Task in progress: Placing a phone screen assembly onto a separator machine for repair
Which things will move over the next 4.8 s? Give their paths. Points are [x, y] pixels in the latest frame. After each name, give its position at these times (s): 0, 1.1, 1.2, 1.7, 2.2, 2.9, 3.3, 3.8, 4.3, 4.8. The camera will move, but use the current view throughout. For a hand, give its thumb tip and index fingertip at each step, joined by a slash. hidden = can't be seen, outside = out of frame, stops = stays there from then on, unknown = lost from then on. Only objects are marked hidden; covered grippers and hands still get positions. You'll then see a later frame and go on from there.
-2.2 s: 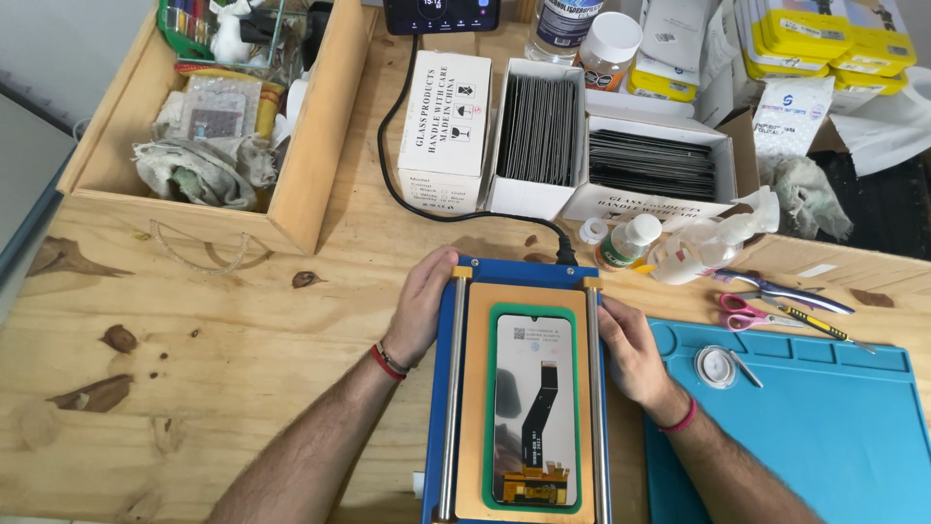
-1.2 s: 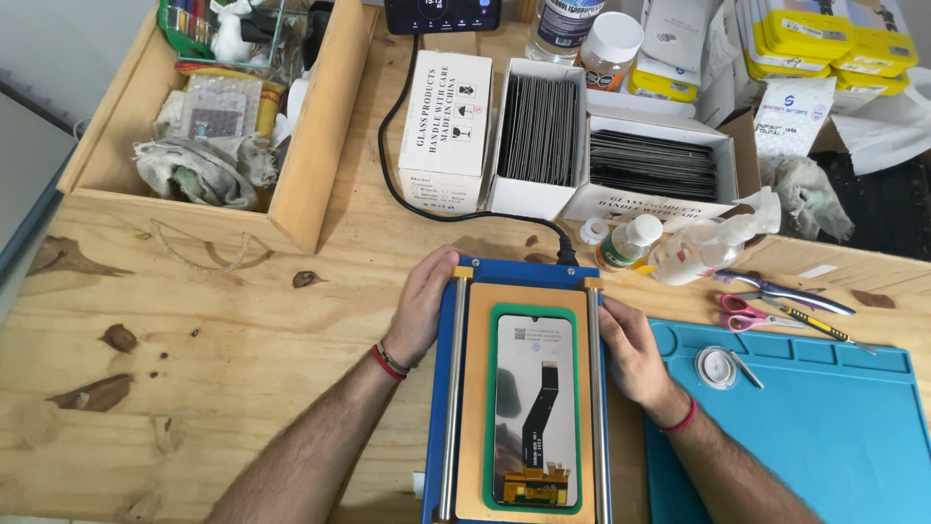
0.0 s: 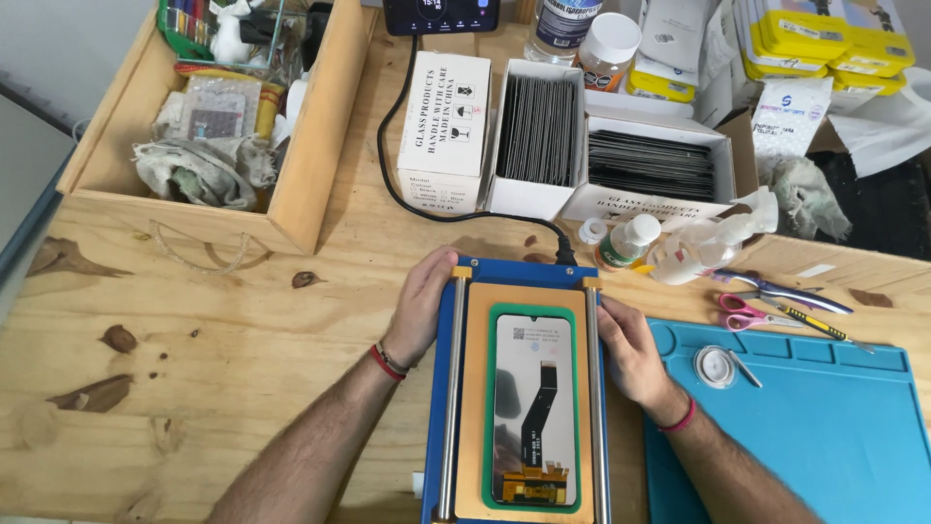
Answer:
left hand: [449, 252]/[477, 260] [450, 252]/[476, 262] [451, 252]/[476, 262] [450, 252]/[477, 260] [449, 252]/[478, 258] [450, 252]/[477, 262] [450, 253]/[475, 264] [431, 247]/[480, 265] [449, 251]/[476, 265] [447, 249]/[476, 262]
right hand: [586, 297]/[584, 341] [590, 302]/[588, 342] [590, 298]/[586, 343] [588, 300]/[585, 343] [588, 298]/[587, 342] [589, 301]/[580, 337] [634, 287]/[572, 335] [589, 291]/[585, 341] [600, 283]/[588, 338] [592, 290]/[587, 339]

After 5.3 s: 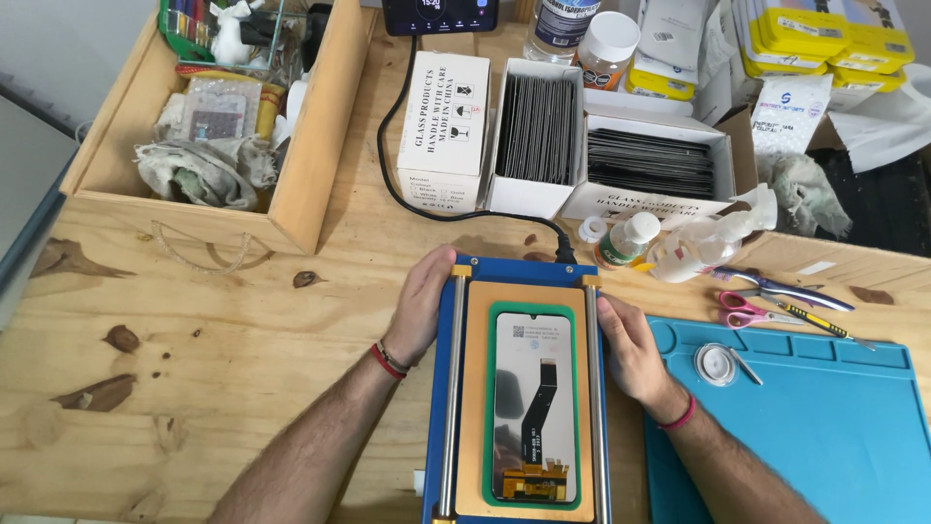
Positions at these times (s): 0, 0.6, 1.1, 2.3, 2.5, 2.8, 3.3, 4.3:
left hand: [447, 248]/[473, 265] [443, 246]/[476, 262] [410, 247]/[472, 259] [420, 242]/[473, 261] [444, 247]/[476, 263] [449, 248]/[479, 265] [462, 306]/[472, 224] [645, 521]/[595, 326]
right hand: [587, 284]/[583, 337] [591, 288]/[580, 336] [590, 286]/[585, 338] [595, 285]/[583, 333] [623, 277]/[572, 333] [625, 278]/[589, 330] [602, 290]/[593, 333] [599, 302]/[608, 335]

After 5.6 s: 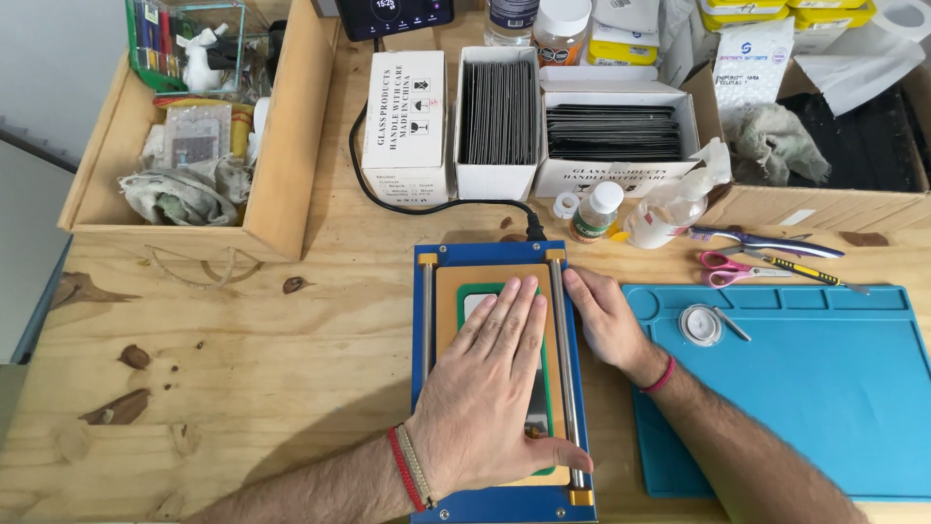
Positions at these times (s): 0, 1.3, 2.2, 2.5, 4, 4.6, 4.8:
left hand: [595, 472]/[542, 297] [417, 244]/[440, 262] [415, 242]/[440, 262] [415, 242]/[438, 263] [413, 237]/[441, 259] [414, 241]/[437, 264] [413, 239]/[435, 266]
right hand: [567, 273]/[581, 305] [557, 262]/[558, 306] stops

